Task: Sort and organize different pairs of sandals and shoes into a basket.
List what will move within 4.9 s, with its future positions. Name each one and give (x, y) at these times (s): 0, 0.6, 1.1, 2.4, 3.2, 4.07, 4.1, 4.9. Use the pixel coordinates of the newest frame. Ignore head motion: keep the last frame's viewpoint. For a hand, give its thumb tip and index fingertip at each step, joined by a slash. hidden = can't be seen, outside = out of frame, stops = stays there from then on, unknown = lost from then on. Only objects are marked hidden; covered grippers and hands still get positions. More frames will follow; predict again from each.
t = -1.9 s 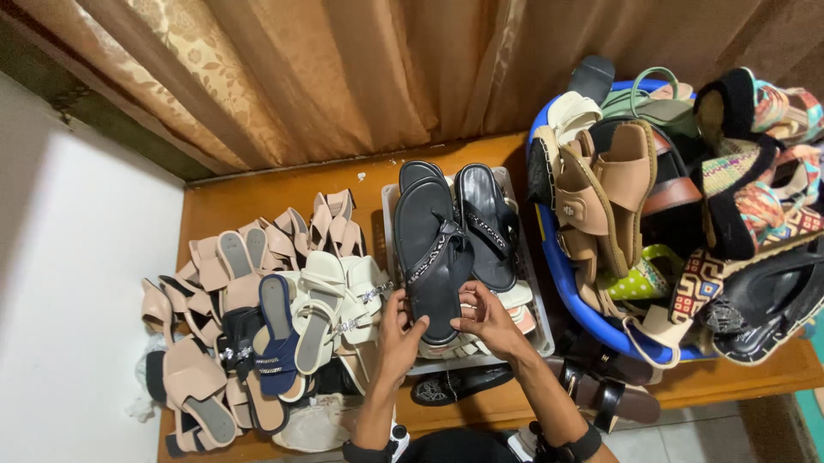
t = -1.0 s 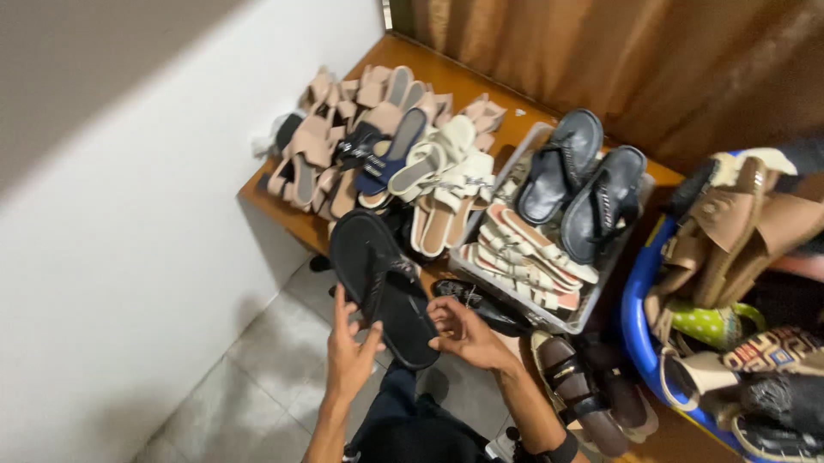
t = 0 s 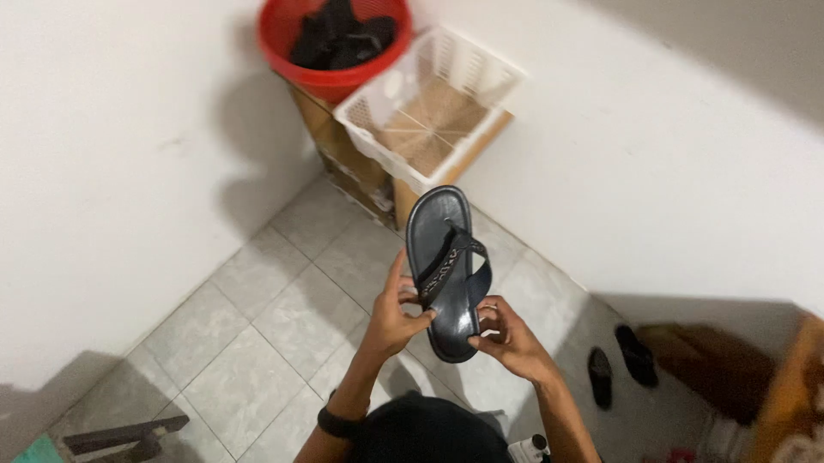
black flip-flop with chain strap: (445, 273) (241, 172) (198, 56) outside outside outside outside outside
left hand: (433, 314)/(402, 248) (248, 212)/(200, 170) (200, 91)/(162, 56) outside (252, 4)/outside outside outside outside
right hand: (470, 341)/(474, 310) (290, 223)/(293, 199) (243, 102)/(247, 88) (230, 7)/(246, 2) (267, 4)/(283, 2) outside outside outside

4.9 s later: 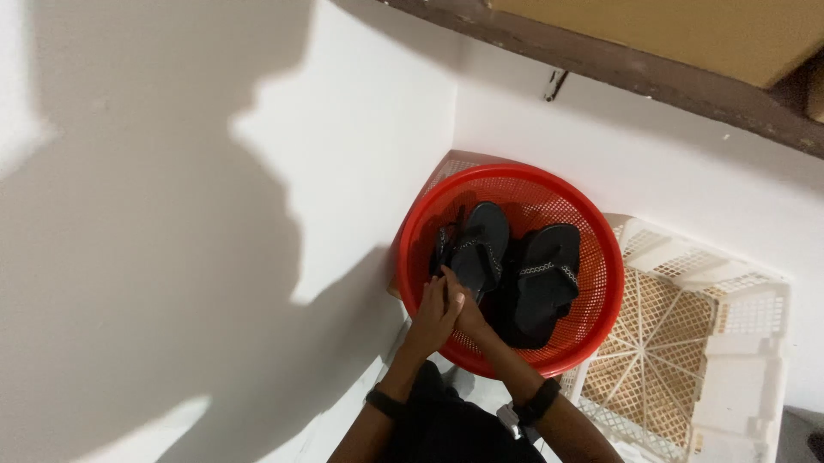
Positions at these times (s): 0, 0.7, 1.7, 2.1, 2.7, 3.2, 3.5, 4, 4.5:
black flip-flop with chain strap: (447, 247) (458, 266) stops
left hand: (467, 307)/(448, 276) (495, 336)/(496, 314) outside outside outside unknown
right hand: (440, 288)/(442, 266) (588, 392)/(603, 368) outside outside unknown

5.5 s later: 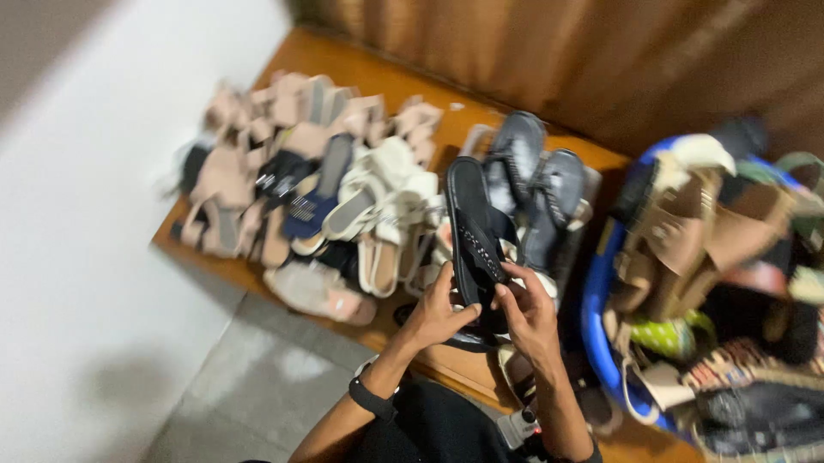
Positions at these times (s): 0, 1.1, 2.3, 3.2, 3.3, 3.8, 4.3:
black flip-flop with chain strap: (474, 238) outside outside outside outside outside outside
left hand: (479, 306)/(470, 261) outside outside unknown
right hand: (498, 289)/(500, 268) outside outside outside outside outside outside

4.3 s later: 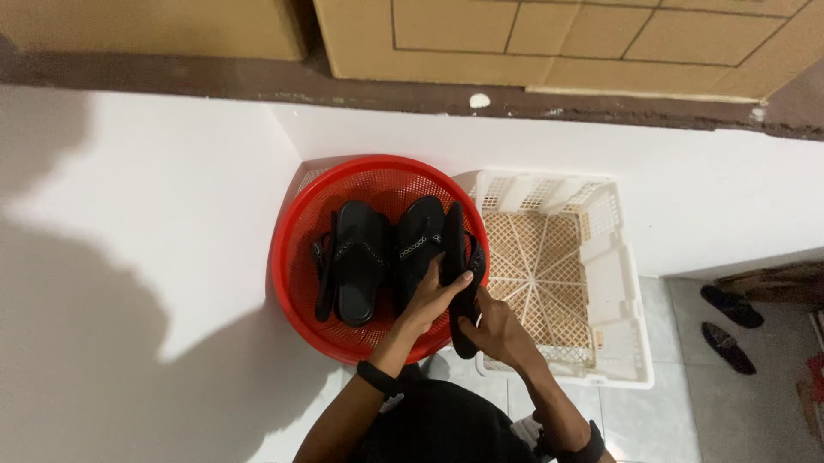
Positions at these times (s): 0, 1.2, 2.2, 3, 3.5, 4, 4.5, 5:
black flip-flop with chain strap: (462, 274) (458, 234) (453, 233) (455, 234) (458, 236) (466, 234) (467, 232) (427, 238)
left hand: (469, 274)/(446, 254) (462, 266)/(453, 254) (465, 281)/(448, 261) (476, 294)/(463, 285) (468, 292)/(460, 316) (472, 299)/(467, 311) (465, 294)/(453, 328) (433, 315)/(413, 344)
right hand: (461, 322)/(471, 300) (452, 273)/(462, 258) (440, 273)/(454, 235) (455, 256)/(461, 239) (453, 259)/(458, 250) (468, 259)/(470, 245) (454, 267)/(462, 251) (411, 276)/(424, 254)

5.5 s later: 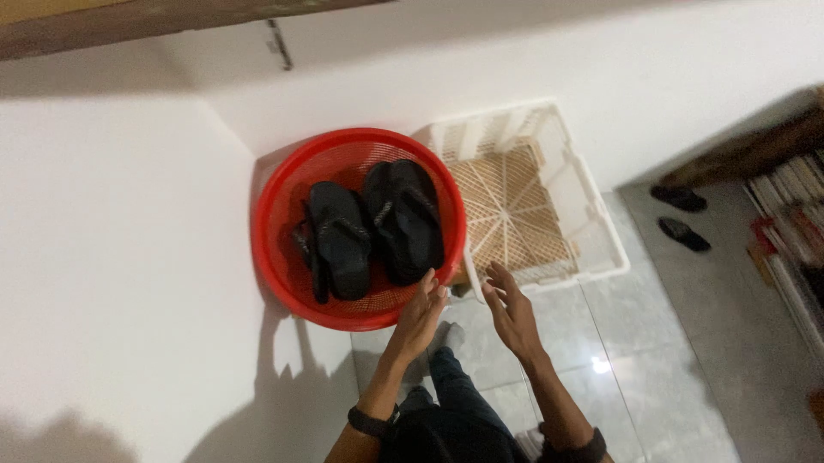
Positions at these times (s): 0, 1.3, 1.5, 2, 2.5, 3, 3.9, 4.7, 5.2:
left hand: (441, 288)/(430, 271) outside outside outside outside outside outside outside outside
right hand: (485, 286)/(494, 263) outside outside outside outside outside outside outside outside

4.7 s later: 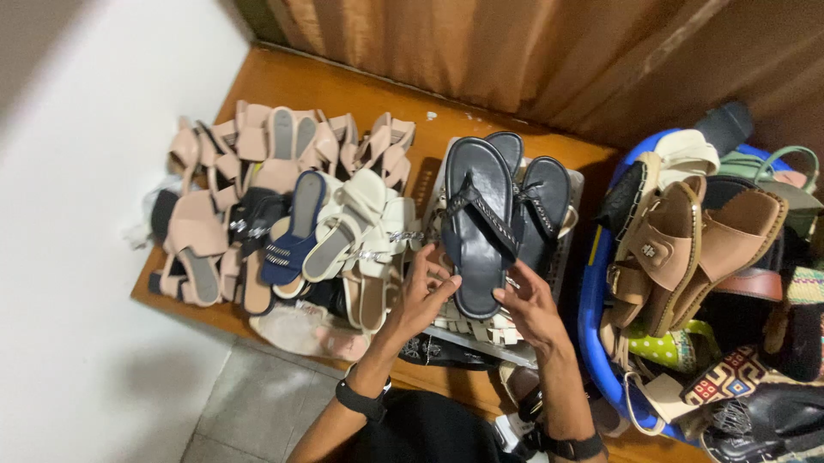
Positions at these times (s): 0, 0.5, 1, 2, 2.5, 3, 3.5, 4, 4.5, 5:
black flip-flop with chain strap: (479, 226) (412, 347) outside outside outside outside outside outside outside outside
left hand: (456, 279)/(432, 245) (420, 451)/(393, 417) outside outside outside outside outside outside outside outside
right hand: (496, 291)/(498, 258) (470, 450)/(451, 399) outside outside outside outside outside outside outside outside

